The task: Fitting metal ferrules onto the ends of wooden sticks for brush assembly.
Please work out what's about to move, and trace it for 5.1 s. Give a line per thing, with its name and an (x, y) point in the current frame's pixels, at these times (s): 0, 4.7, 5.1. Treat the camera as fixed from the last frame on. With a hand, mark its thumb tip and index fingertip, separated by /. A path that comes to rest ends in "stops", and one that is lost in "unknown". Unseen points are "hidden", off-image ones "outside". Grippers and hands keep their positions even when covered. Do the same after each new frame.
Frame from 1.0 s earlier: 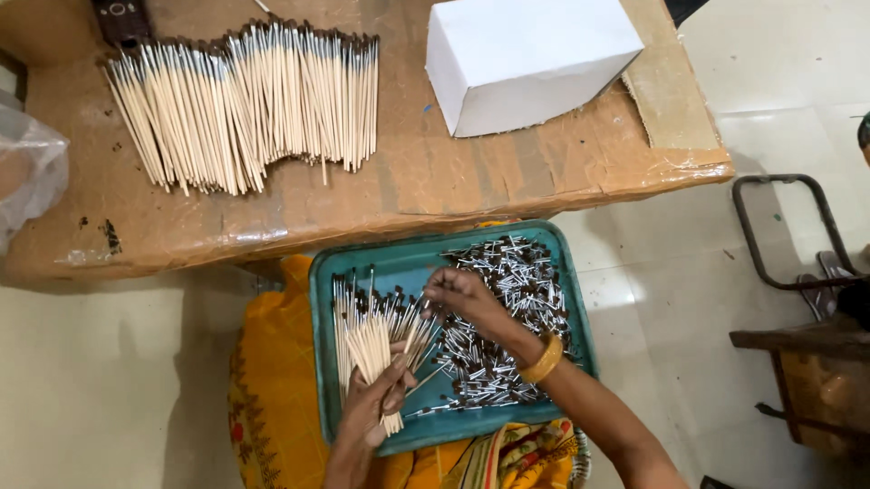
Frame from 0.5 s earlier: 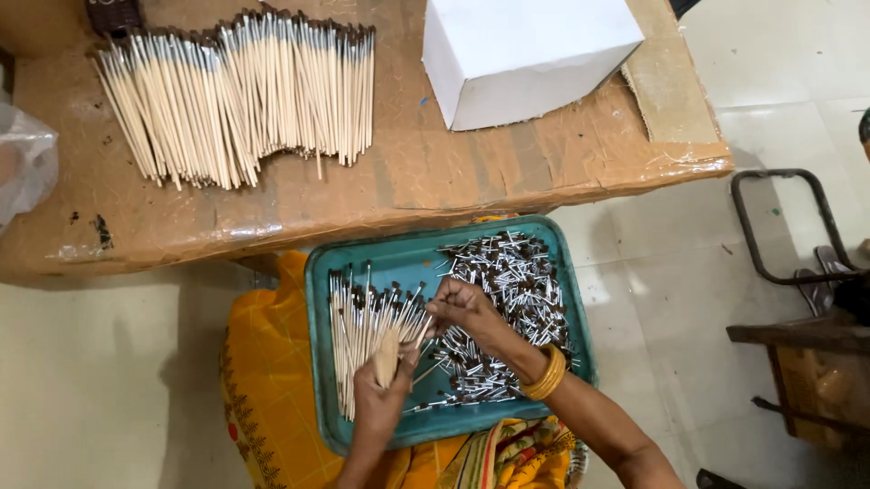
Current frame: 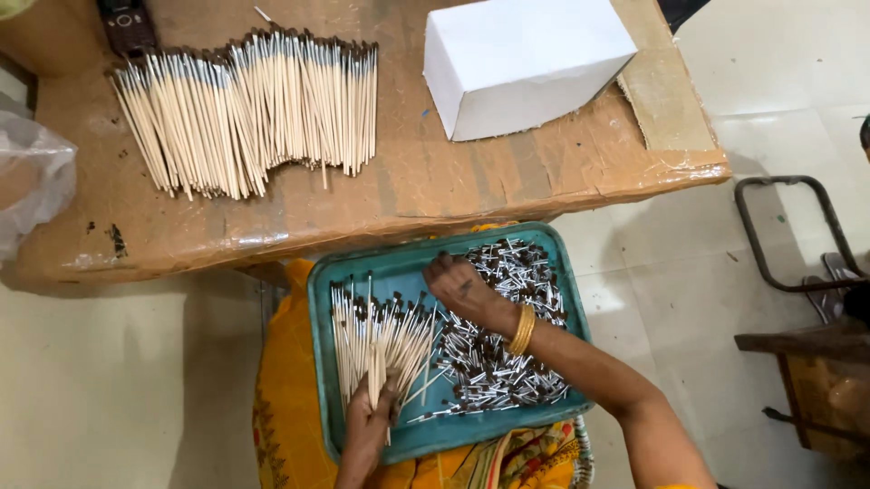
bundle of bare wooden sticks: (377, 378) (363, 362) (371, 360)
left hand: (391, 383)/(398, 371) (380, 382)/(387, 370) (389, 353)/(395, 355)
right hand: (445, 284)/(437, 274) (478, 303)/(480, 290) (456, 280)/(449, 273)

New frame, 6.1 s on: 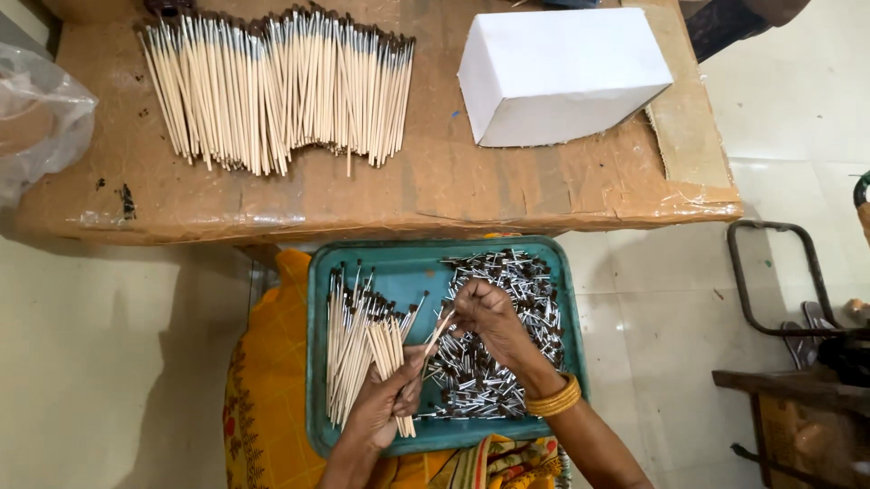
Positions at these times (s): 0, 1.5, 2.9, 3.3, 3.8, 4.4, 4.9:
bundle of bare wooden sticks: (390, 364) (396, 358) (407, 369) (382, 371) (384, 370) (383, 365) (408, 376)
left hand: (419, 362)/(430, 351) (429, 366)/(431, 353) (418, 367)/(418, 352) (417, 372)/(420, 355) (389, 383)/(385, 359) (412, 367)/(413, 359) (407, 390)/(409, 367)
right hand: (461, 299)/(460, 303) (451, 311)/(454, 316) (440, 319)/(443, 325) (445, 321)/(448, 322) (432, 294)/(433, 278) (440, 308)/(441, 312) (433, 342)/(434, 350)

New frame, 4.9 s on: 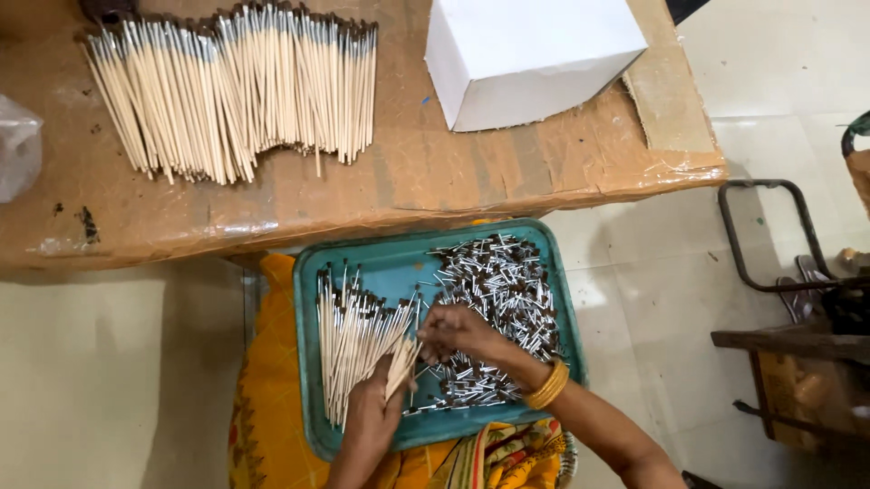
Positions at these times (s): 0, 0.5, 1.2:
bundle of bare wooden sticks: (400, 367) (368, 370) (396, 365)
left hand: (399, 381)/(401, 358) (387, 370)/(390, 374) (420, 372)/(423, 360)
right hand: (423, 332)/(424, 339) (433, 271)/(435, 270) (442, 325)/(439, 334)

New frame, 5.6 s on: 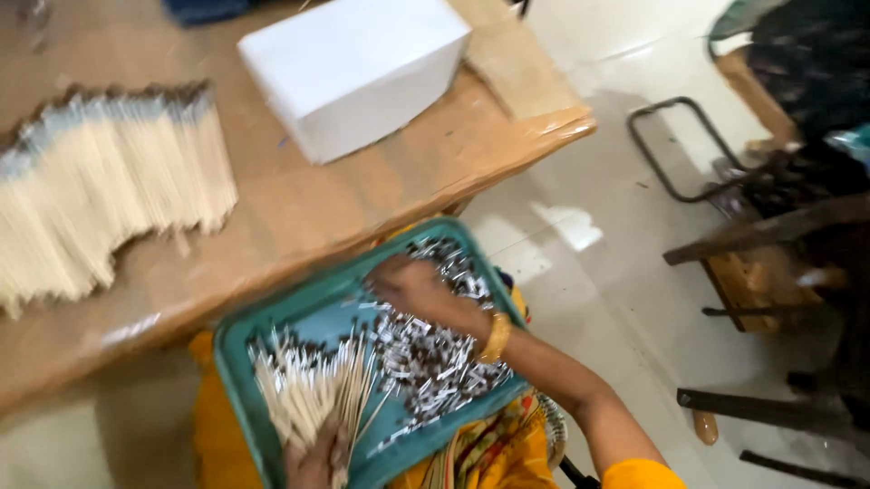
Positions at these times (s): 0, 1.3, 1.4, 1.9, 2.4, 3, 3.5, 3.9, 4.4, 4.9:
bundle of bare wooden sticks: hidden (310, 430) (305, 432) (307, 426) (328, 427) (297, 430) (304, 428) (301, 439) (298, 422) (338, 410)
right hand: (374, 292)/(373, 285) (333, 318)/(326, 307) (324, 331)/(326, 328) (344, 344)/(347, 351) (341, 340)/(337, 330) (339, 344)/(337, 350) (336, 364)/(339, 372) (340, 321)/(339, 311) (334, 330)/(335, 333) (338, 359)/(345, 363)

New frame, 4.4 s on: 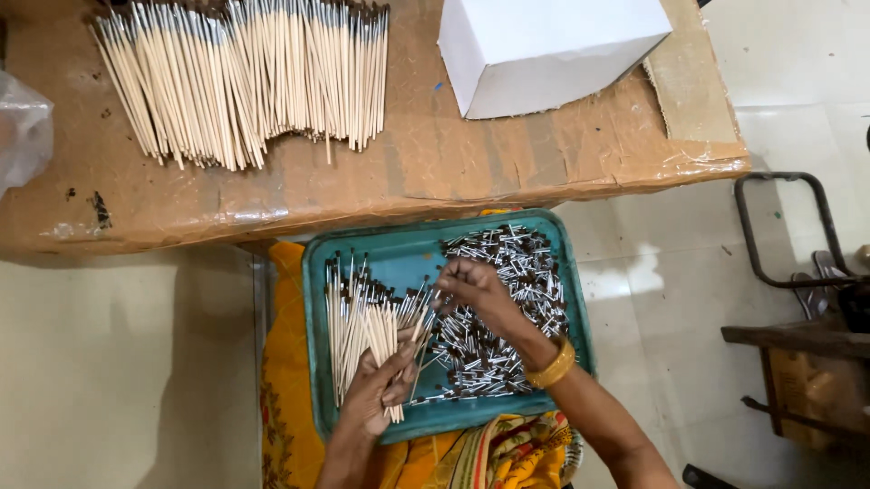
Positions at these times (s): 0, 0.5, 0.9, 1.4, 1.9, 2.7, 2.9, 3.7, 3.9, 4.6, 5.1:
bundle of bare wooden sticks: (383, 348) (413, 353) (362, 365) (393, 342) (390, 343) (375, 345) (395, 335) (368, 353) (372, 349) (394, 341) (371, 349)
left hand: (407, 351)/(414, 337) (412, 363)/(414, 341) (379, 369)/(386, 365) (414, 349)/(419, 346) (423, 356)/(427, 347) (399, 347)/(402, 332) (416, 336)/(428, 321) (381, 364)/(382, 350) (385, 356)/(392, 347) (420, 352)/(425, 341) (381, 358)/(389, 344)
right hand: (443, 280)/(442, 283) (436, 308)/(439, 314) (462, 269)/(449, 258) (454, 284)/(453, 286) (449, 302)/(451, 306) (462, 252)/(461, 247) (458, 268)/(456, 271) (450, 281)/(445, 267) (442, 265)/(437, 254) (439, 307)/(442, 313) (434, 277)/(431, 262)

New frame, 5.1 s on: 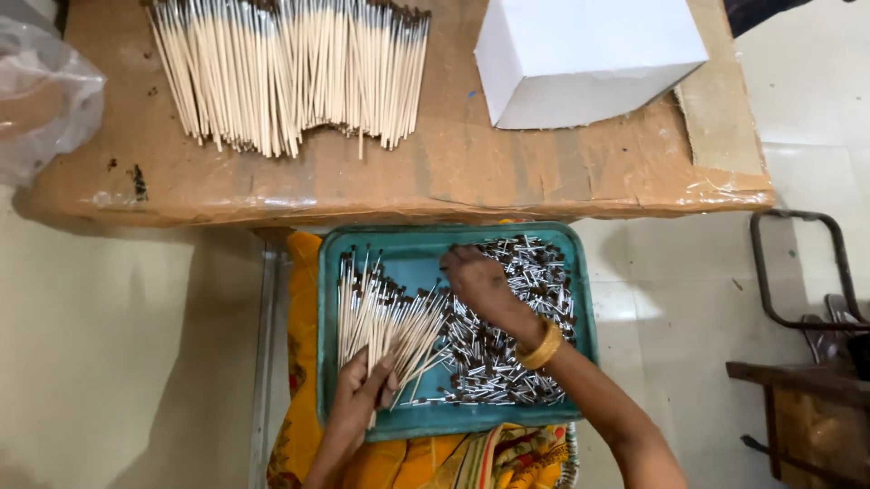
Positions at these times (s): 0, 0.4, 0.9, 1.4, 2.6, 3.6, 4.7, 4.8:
bundle of bare wooden sticks: (378, 350) (382, 355) (411, 363) (366, 354) (362, 354) (371, 347) (369, 350) (375, 346)
left hand: (388, 360)/(396, 347) (402, 360)/(414, 345) (405, 373)/(412, 347) (378, 364)/(383, 360) (377, 367)/(379, 349) (388, 351)/(388, 337) (382, 359)/(383, 346) (380, 364)/(385, 358)
right hand: (446, 283)/(444, 267) (444, 299)/(446, 303) (435, 318)/(434, 325) (447, 275)/(442, 260) (468, 280)/(460, 266) (435, 277)/(429, 266) (463, 299)/(456, 285) (458, 294)/(450, 278)

